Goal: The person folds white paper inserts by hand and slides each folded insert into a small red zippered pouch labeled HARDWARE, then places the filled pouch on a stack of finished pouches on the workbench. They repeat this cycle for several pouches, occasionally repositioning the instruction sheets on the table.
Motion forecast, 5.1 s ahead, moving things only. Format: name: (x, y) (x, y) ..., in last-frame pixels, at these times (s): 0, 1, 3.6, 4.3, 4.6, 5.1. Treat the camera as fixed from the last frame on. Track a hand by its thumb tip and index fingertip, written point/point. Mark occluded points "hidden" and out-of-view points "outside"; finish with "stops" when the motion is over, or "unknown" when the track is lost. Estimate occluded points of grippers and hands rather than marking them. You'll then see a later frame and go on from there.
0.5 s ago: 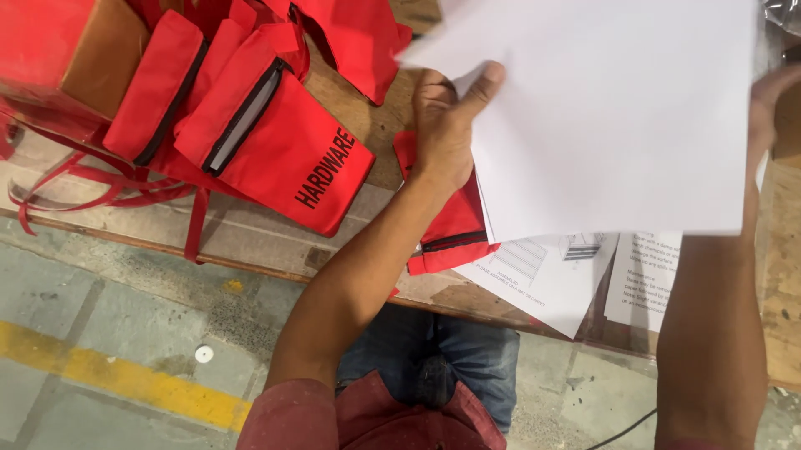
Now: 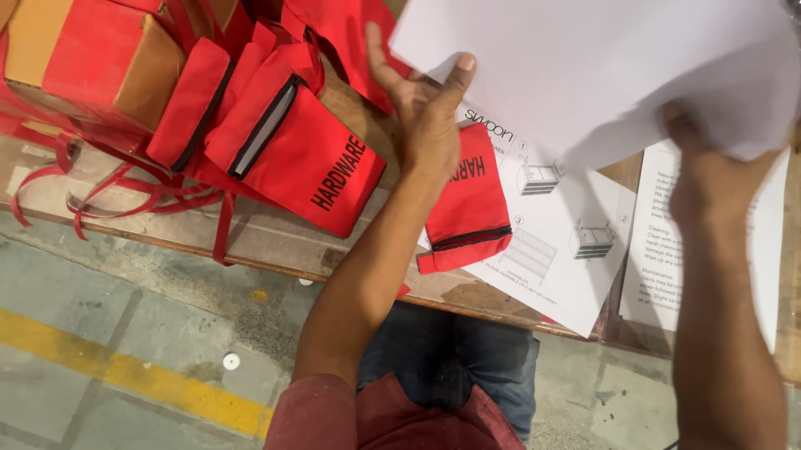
white paper insert sheets: (601, 63) (576, 85) (452, 164) (438, 175) (494, 116) (558, 52)
left hand: (465, 63)/(386, 24) (447, 61)/(434, 37) (381, 71)/(395, 68) (450, 109)/(422, 64) (422, 87)/(408, 47) outside
right hand: (654, 121)/(703, 82) (676, 75)/(707, 47) (476, 86)/(469, 85) (429, 106)/(426, 58) (513, 38)/(529, 39) outside

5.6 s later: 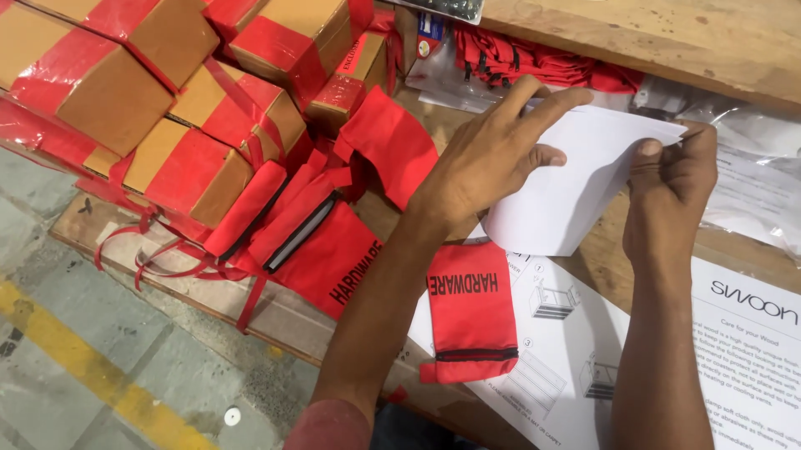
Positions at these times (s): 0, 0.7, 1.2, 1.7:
white paper insert sheets: (569, 177) (567, 177) (593, 172) (598, 195)
left hand: (565, 157)/(588, 94) (562, 142)/(573, 110) (581, 129)/(576, 105) (591, 105)/(571, 46)
right hand: (647, 140)/(655, 142) (637, 141)/(650, 132) (663, 137)/(673, 136) (736, 125)/(743, 134)

